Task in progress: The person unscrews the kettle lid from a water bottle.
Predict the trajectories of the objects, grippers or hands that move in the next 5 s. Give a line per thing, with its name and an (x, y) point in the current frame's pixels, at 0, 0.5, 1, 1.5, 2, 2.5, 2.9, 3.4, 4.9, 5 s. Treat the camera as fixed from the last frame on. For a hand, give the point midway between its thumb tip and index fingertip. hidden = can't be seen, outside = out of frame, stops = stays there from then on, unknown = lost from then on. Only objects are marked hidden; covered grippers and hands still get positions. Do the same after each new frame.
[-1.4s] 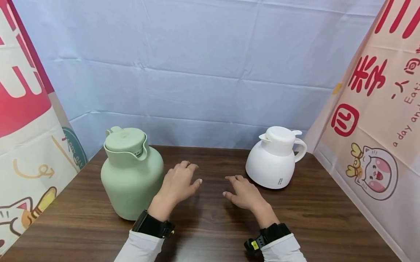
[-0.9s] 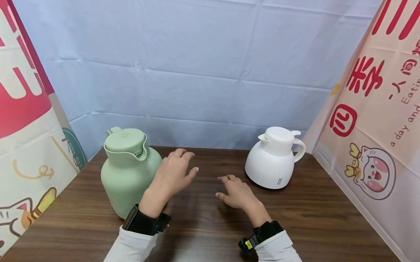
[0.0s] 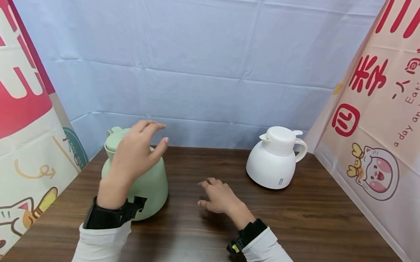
green thermos kettle: (140, 185) (140, 185) (140, 185) (135, 178) (136, 178) (139, 177) (138, 177) (141, 179) (170, 181) (173, 181)
green kettle lid: (117, 138) (117, 138) (117, 138) (126, 138) (129, 138) (131, 138) (131, 138) (133, 139) (167, 141) (171, 142)
left hand: (170, 134) (128, 125) (118, 124) (116, 131) (107, 136) (99, 145) (98, 148) (99, 152) (132, 153) (134, 154)
right hand: (203, 193) (193, 197) (184, 204) (184, 206) (185, 207) (185, 207) (183, 207) (190, 203) (223, 198) (225, 197)

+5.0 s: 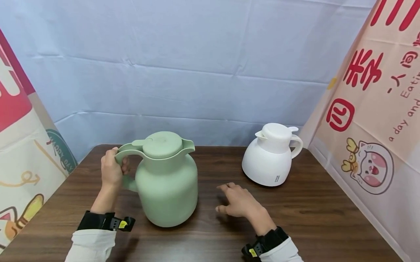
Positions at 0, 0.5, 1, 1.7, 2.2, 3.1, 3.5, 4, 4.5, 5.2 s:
green thermos kettle: (166, 185) (181, 185) (195, 186) (209, 186) (215, 185) (221, 184) stops
green kettle lid: (162, 144) (179, 144) (195, 145) (211, 146) (218, 146) (225, 144) (225, 144) (226, 144) (225, 145) (222, 143)
left hand: (125, 155) (141, 158) (156, 159) (171, 163) (179, 164) (185, 166) (185, 167) (185, 166) (186, 171) (194, 173)
right hand: (221, 197) (232, 195) (241, 196) (252, 192) (256, 192) (258, 190) (258, 188) (261, 167) (255, 146) (224, 141)

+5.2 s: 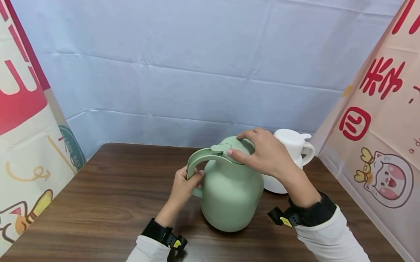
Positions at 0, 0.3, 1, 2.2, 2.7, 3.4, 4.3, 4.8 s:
right hand: (239, 145) (235, 147) (228, 144) (224, 153) (227, 156) (235, 165) (266, 163) (266, 147)

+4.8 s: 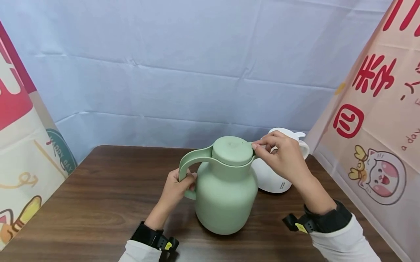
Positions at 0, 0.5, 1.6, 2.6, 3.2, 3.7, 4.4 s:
right hand: (258, 147) (246, 137) (216, 139) (209, 157) (223, 168) (246, 168) (262, 152)

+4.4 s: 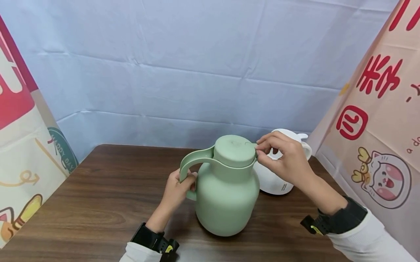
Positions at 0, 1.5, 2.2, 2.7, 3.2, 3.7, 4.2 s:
right hand: (263, 151) (254, 143) (255, 148) (248, 148) (227, 153) (225, 157) (226, 160)

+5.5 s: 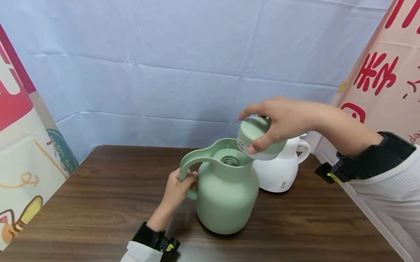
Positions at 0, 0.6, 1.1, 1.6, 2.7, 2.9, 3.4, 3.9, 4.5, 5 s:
green kettle lid: (261, 138) (284, 148) (290, 161) (288, 174) (280, 188) (279, 192) (282, 194) (277, 199) (283, 200) (283, 206)
right hand: (248, 136) (275, 145) (282, 158) (278, 175) (272, 189) (269, 191) (273, 193) (274, 186) (287, 189) (291, 203)

